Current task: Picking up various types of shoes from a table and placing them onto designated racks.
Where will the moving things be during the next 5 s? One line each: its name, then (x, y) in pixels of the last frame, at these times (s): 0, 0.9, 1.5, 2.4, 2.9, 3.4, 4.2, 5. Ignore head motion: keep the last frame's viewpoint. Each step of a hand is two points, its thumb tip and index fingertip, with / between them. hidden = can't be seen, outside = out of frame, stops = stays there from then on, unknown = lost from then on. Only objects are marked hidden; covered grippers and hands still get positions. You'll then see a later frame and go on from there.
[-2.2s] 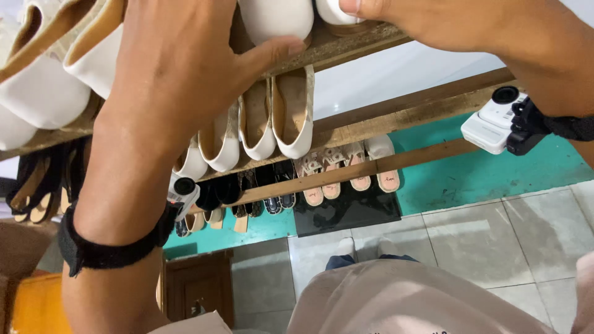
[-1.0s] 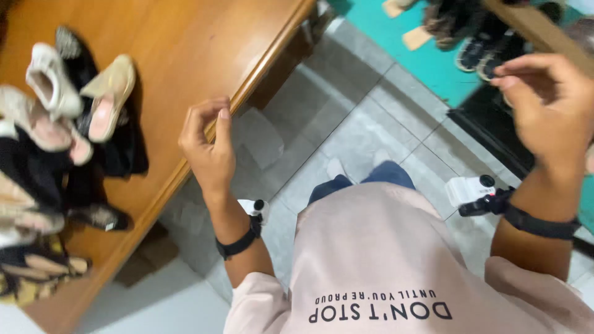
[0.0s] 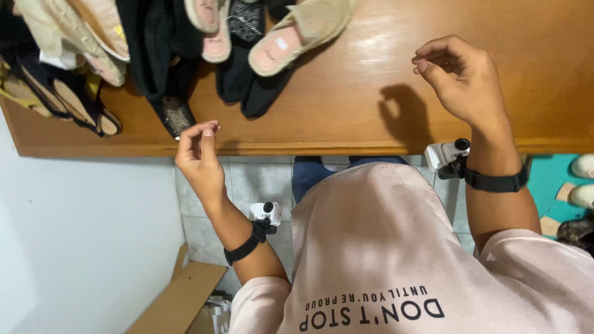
plain black flat shoe: (148, 46) (132, 33) (188, 25) (335, 45) (361, 61) (366, 78) (375, 81) (407, 148)
plain black flat shoe: (181, 32) (181, 32) (231, 16) (395, 45) (402, 67) (409, 79) (409, 84) (436, 176)
left hand: (208, 128)/(211, 126) (150, 60)/(119, 41) (196, 56)/(159, 19) (322, 73)/(310, 52) (353, 101)/(337, 80) (356, 122)/(345, 100) (368, 128)/(355, 108) (377, 179)/(383, 151)
right hand: (423, 63)/(423, 55) (186, 32)/(178, 13) (212, 34)/(226, 28) (392, 90)/(404, 97) (414, 101)/(433, 90) (422, 121)/(438, 101) (401, 137)/(428, 112) (411, 224)/(439, 207)

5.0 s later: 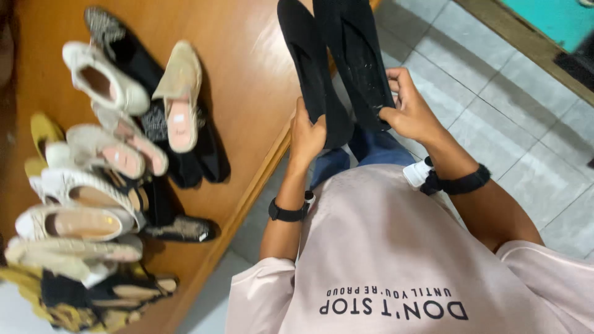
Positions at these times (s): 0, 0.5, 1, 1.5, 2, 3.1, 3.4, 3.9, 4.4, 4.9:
plain black flat shoe: (314, 72) (476, 37) outside outside outside outside outside hidden hidden hidden
plain black flat shoe: (355, 60) (526, 57) outside outside outside outside outside hidden hidden hidden
left hand: (322, 115)/(302, 95) (460, 89)/(455, 64) outside outside outside outside outside (512, 135)/(509, 123) (322, 201)/(321, 196) (193, 197)/(193, 191)
right hand: (382, 111)/(381, 74) (532, 116)/(548, 94) outside outside outside outside outside outside (489, 62)/(478, 56) (253, 29)/(242, 30)

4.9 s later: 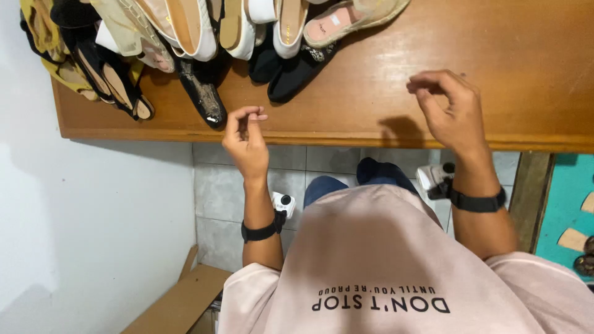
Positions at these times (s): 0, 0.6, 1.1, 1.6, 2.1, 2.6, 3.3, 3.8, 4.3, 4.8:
black loafer with silver geometric pattern: (265, 60) (265, 60) (265, 60) (283, 36) (298, 42) (323, 85) (305, 77) (305, 79) (318, 85) (381, 89)
black loafer with gold floral pattern: (302, 70) (302, 70) (302, 70) (369, 65) (403, 61) (424, 88) (365, 106) (360, 79) (352, 82) (421, 118)
left hand: (254, 115)/(258, 112) (188, 29)/(190, 25) (239, 37)/(233, 20) (268, 70)/(262, 50) (292, 80)/(297, 65) (327, 110)/(325, 107) (298, 100)/(294, 88) (290, 100)/(282, 79) (310, 112)/(302, 80) (356, 125)/(363, 86)
right hand: (422, 92)/(416, 84) (313, 12)/outside (311, 53)/outside (382, 42)/(406, 17) (431, 45)/(431, 49) (443, 75)/(438, 75) (379, 91)/(377, 88) (376, 68)/(377, 65) (358, 103)/(370, 83) (406, 153)/(434, 132)

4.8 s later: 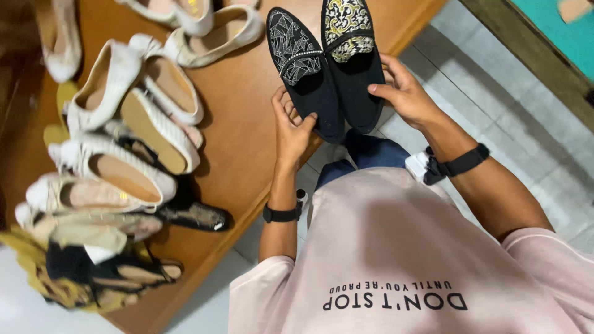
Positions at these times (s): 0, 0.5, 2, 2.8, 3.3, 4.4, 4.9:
black loafer with silver geometric pattern: (303, 72) (440, 72) outside outside outside outside outside
black loafer with gold floral pattern: (353, 58) (506, 91) outside outside outside outside outside
left hand: (313, 116)/(287, 86) (421, 129)/(410, 72) outside outside outside outside outside
right hand: (372, 92)/(372, 56) (464, 146)/(499, 94) outside outside outside outside outside

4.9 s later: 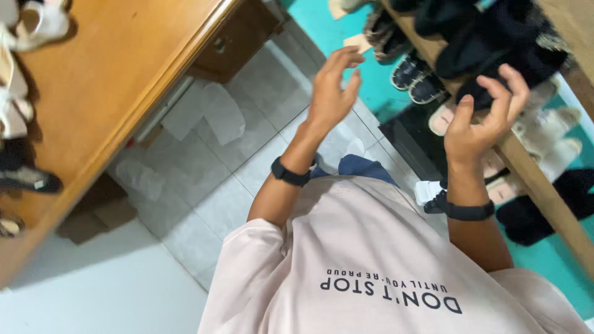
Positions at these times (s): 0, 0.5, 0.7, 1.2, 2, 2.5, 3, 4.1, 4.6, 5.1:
cream ballet flat with white heel: hidden hidden hidden hidden hidden outside outside (20, 40) (105, 18) (108, 7)
left hand: (354, 72)/(358, 58) (126, 168)/(124, 162) (85, 202)/(83, 197) (41, 210)/(38, 205) outside outside outside outside outside outside
right hand: (463, 96)/(476, 80) (215, 89)/(208, 91) (134, 103)/(130, 108) (45, 99)/(44, 104) outside outside outside (47, 77)/(39, 74) (125, 62)/(117, 52) (15, 80)/(5, 71)

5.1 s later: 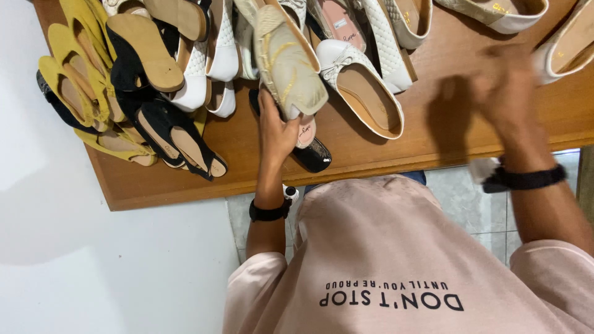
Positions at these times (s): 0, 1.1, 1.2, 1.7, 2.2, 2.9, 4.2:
beige mesh mule with yellow streaks: (290, 72) (350, 114) (356, 123) (371, 121) stops
white quilted ballet flat with bow: (360, 88) (476, 62) (482, 56) (500, 54) (501, 73) (508, 72) (492, 89)
white quilted ballet flat with bow: (388, 46) (388, 46) (388, 46) (388, 46) (403, 29) (454, 95) (433, 99)
left hand: (299, 108)/(270, 78) (332, 125)/(328, 117) (344, 129)/(337, 126) (389, 140)/(374, 87) (432, 60)/(421, 55) (483, 121)/(475, 119) (447, 130)/(424, 114)
right hand: (478, 76)/(485, 62) (470, 91)/(505, 48) (477, 88)/(513, 39) (509, 69)/(524, 34) (521, 97)/(525, 66) (525, 102)/(531, 78) (489, 138)/(505, 106)

